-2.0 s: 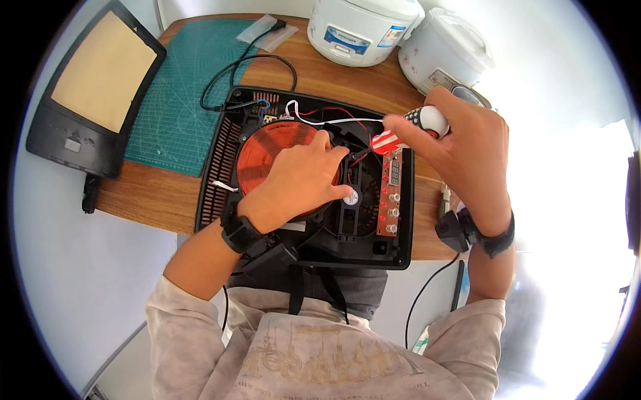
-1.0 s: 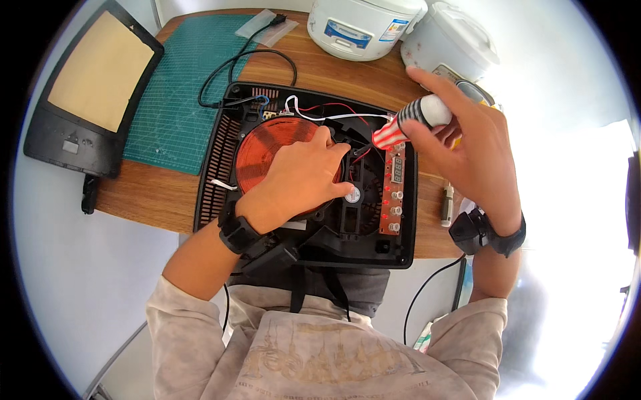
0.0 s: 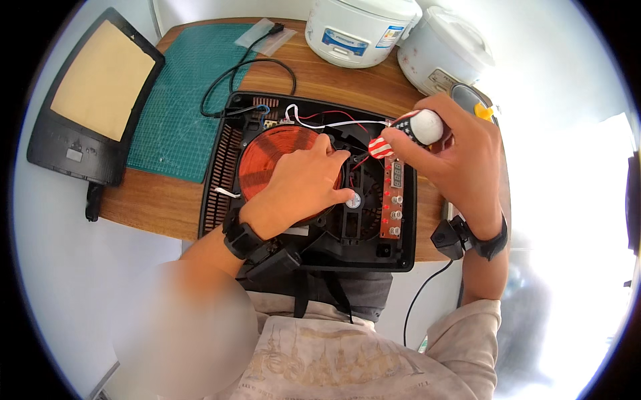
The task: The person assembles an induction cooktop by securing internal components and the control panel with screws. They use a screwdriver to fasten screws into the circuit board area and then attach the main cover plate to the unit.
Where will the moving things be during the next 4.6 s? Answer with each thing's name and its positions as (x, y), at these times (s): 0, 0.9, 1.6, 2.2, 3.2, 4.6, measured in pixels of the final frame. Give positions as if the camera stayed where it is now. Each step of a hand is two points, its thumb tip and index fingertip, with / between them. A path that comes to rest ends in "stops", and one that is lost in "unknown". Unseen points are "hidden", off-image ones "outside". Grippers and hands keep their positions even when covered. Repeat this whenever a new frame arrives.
stars-and-stripes screwdriver: (396, 139) (481, 224) (443, 248) (425, 247) (417, 255) (430, 247)
red control panel circuit board: (394, 184) (394, 184) (394, 184) (397, 183) (395, 189) (361, 252)
left hand: (349, 197)/(343, 155) (339, 193)/(340, 159) (260, 227)/(280, 193) (258, 227)/(276, 201) (205, 236)/(191, 236) (218, 147)/(215, 124)
right hand: (386, 135)/(421, 124) (500, 247)/(494, 238) (422, 250)/(428, 250) (403, 251)/(411, 234) (395, 267)/(405, 260) (407, 252)/(412, 235)

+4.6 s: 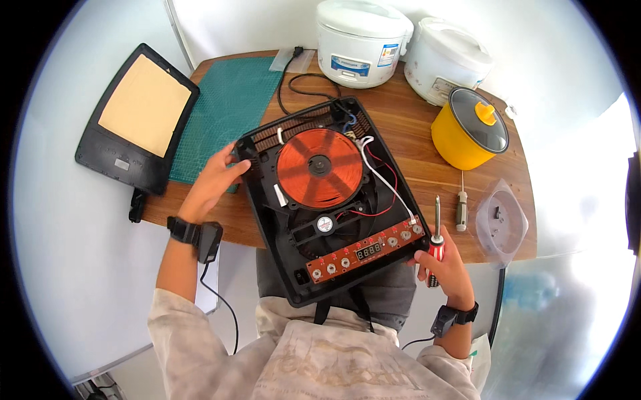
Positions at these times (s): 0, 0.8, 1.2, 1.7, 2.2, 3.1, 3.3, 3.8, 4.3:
stars-and-stripes screwdriver: (437, 248) (434, 264) (427, 252) (435, 209) (428, 205) (433, 216) stops
open black induction cooktop base with copper coil: (330, 198) (351, 185) (352, 174) stops
red control panel circuit board: (367, 250) (365, 244) (363, 231) stops
left hand: (248, 163)/(246, 144) (279, 135)/(284, 117) (288, 122)/(292, 107) (285, 109)/(289, 109) (260, 117)/(263, 117) (251, 124)/(254, 123) (246, 125)/(248, 124) (243, 126)/(244, 127) (248, 129)/(250, 130)
right hand: (416, 253)/(422, 238) (413, 267)/(424, 253) (407, 255)/(419, 238) (429, 225)/(441, 194) (422, 236)/(430, 204) (515, 243)/(512, 242) (515, 244)/(513, 243) (519, 235)/(527, 231) (502, 226)/(502, 222)

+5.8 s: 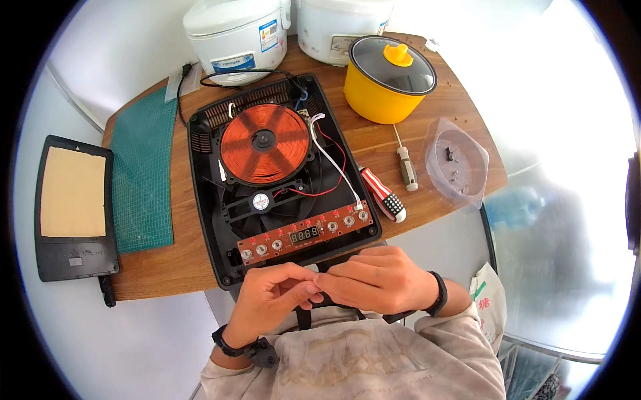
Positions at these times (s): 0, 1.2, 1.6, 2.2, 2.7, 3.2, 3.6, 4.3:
stars-and-stripes screwdriver: (378, 188) (386, 186) (458, 199) (416, 257) (412, 261) (409, 259) (416, 254) (467, 227)
small silver screw: hidden (288, 282) (296, 275) (313, 271) (312, 272) (310, 270) (312, 265) (375, 226)
left hand: (313, 287)/(319, 278) (283, 279)/(288, 286) (298, 275)/(290, 274) (307, 286)/(299, 274) (306, 279)/(304, 269) (304, 279)/(299, 268) (313, 275)/(307, 262) (325, 254)/(321, 243)
right hand: (340, 293)/(322, 277) (399, 207)/(404, 184) (488, 215)/(482, 195) (468, 258)/(452, 224) (461, 270)/(446, 230) (454, 272)/(457, 220) (449, 276)/(493, 197) (498, 246)/(557, 192)

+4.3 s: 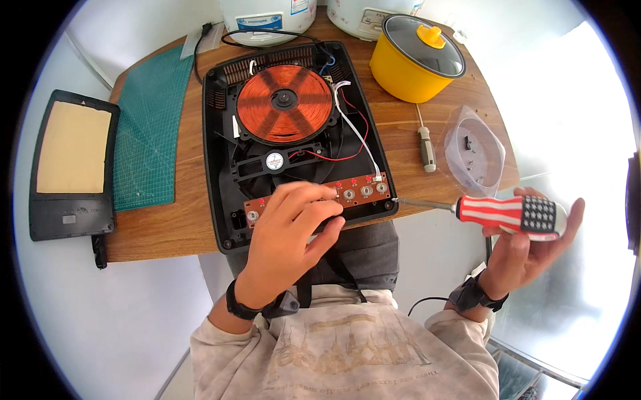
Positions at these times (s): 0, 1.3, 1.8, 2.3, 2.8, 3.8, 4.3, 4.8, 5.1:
stars-and-stripes screwdriver: (491, 212) (475, 197) (474, 196) (472, 196) (457, 194) (446, 195) (450, 194) (456, 194) (455, 192)
red control panel circuit board: (327, 195) (308, 197) (310, 200) (308, 202) (310, 200) (312, 202) (316, 202) (306, 207) (306, 207)
small silver screw: (395, 200) (401, 196) (401, 196) (400, 196) (385, 199) (379, 201) stops
left hand: (337, 224)/(336, 212) (298, 216)/(302, 195) (303, 219)/(306, 199) (299, 222)/(303, 202) (302, 221)/(302, 202) (307, 225)/(306, 203) (309, 227)/(310, 204) (238, 225)/(239, 188) (240, 245)/(232, 198)
right hand: (519, 235)/(574, 195) (498, 208)/(548, 165) (497, 209)/(547, 165) (497, 210)/(547, 165) (469, 211)/(525, 153) (453, 210)/(508, 152) (454, 213)/(508, 153) (467, 208)/(524, 152) (476, 202)/(531, 153)

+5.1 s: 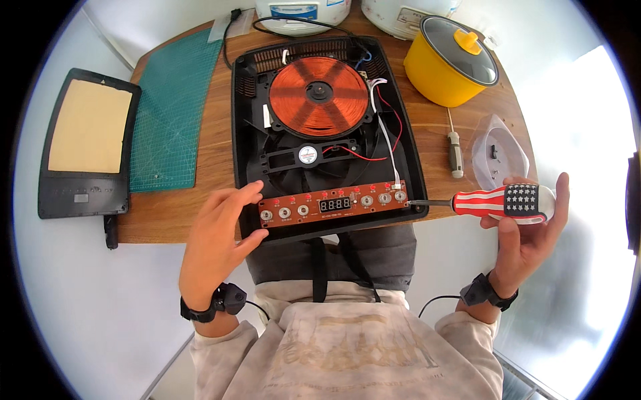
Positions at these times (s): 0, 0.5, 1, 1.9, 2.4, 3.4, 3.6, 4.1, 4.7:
stars-and-stripes screwdriver: (484, 202) (487, 202) (487, 200) (257, 177) (258, 175) (220, 198) (225, 172) (206, 199) (224, 190)
red control panel circuit board: (335, 203) (334, 205) (332, 206) (269, 238) stops
left hand: (262, 236)/(259, 188) (263, 234)/(259, 195) (262, 236)/(258, 201) (269, 231)/(259, 192) (268, 231)/(258, 195) (267, 231)/(256, 200) (269, 229)/(257, 192) (269, 228)/(257, 195) (269, 229)/(257, 187)
right hand: (504, 214)/(558, 171) (504, 216)/(556, 172) (509, 216)/(561, 167) (283, 189)/(249, 87) (281, 187)/(246, 96) (221, 211)/(206, 170) (204, 193)/(225, 153) (219, 206)/(185, 164) (190, 205)/(201, 171)

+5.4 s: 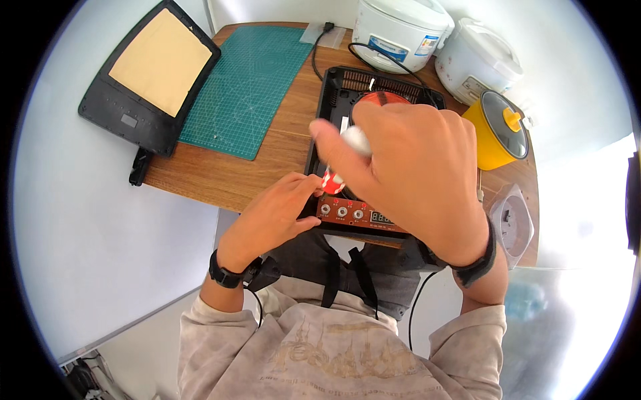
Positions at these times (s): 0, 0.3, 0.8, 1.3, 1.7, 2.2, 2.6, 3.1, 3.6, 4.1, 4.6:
stars-and-stripes screwdriver: (340, 165) (328, 158) (341, 166) (333, 153) (322, 185) (339, 163) (340, 173) (338, 178) (333, 176) (351, 179) (381, 171)
left hand: (315, 219)/(319, 186) (316, 218)/(319, 187) (316, 220)/(320, 187) (326, 195)/(317, 176) (317, 198)/(317, 181) (326, 197)/(324, 172) (322, 191)/(335, 170) (318, 193)/(331, 162) (321, 194)/(327, 161) (312, 195)/(321, 181) (317, 221)/(327, 183)
right hand: (339, 145)/(373, 131) (318, 176)/(315, 143) (302, 155)/(382, 162) (285, 151)/(360, 151) (334, 204)/(318, 177) (325, 172)/(344, 149) (313, 195)/(346, 155) (313, 197)/(344, 164) (327, 198)/(329, 159) (343, 185)/(343, 139) (391, 161)/(392, 129)

